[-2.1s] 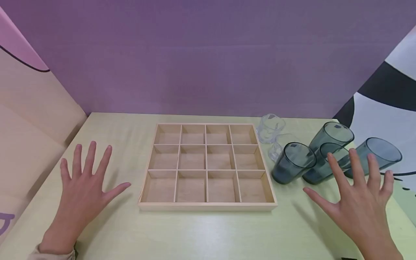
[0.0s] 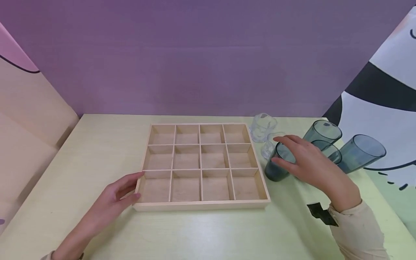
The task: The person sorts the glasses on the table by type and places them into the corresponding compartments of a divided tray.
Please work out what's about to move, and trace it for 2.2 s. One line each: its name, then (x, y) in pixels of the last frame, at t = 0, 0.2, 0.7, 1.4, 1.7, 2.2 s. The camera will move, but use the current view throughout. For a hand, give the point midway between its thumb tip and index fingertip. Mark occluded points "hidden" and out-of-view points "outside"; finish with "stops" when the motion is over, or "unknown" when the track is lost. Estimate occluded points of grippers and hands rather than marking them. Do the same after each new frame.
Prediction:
tall blue-gray glass: (280, 162) (281, 162) (281, 163) (279, 163) (279, 161) (278, 153)

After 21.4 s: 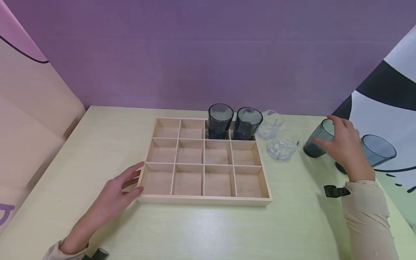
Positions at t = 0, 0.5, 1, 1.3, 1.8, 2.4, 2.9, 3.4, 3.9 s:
tall blue-gray glass: (321, 139) (322, 138) (322, 133) (321, 130) (324, 133) (317, 131) (299, 126) (275, 119) (257, 115)
right hand: (324, 125) (322, 126) (323, 121) (322, 119) (323, 120) (316, 118) (298, 117) (277, 114) (259, 109)

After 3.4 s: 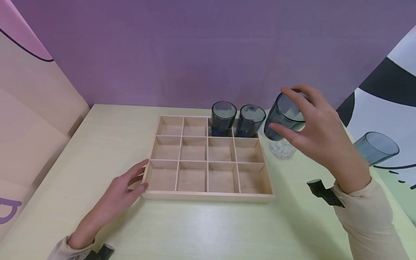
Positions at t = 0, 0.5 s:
tall blue-gray glass: (285, 116) (267, 112)
right hand: (281, 112) (263, 107)

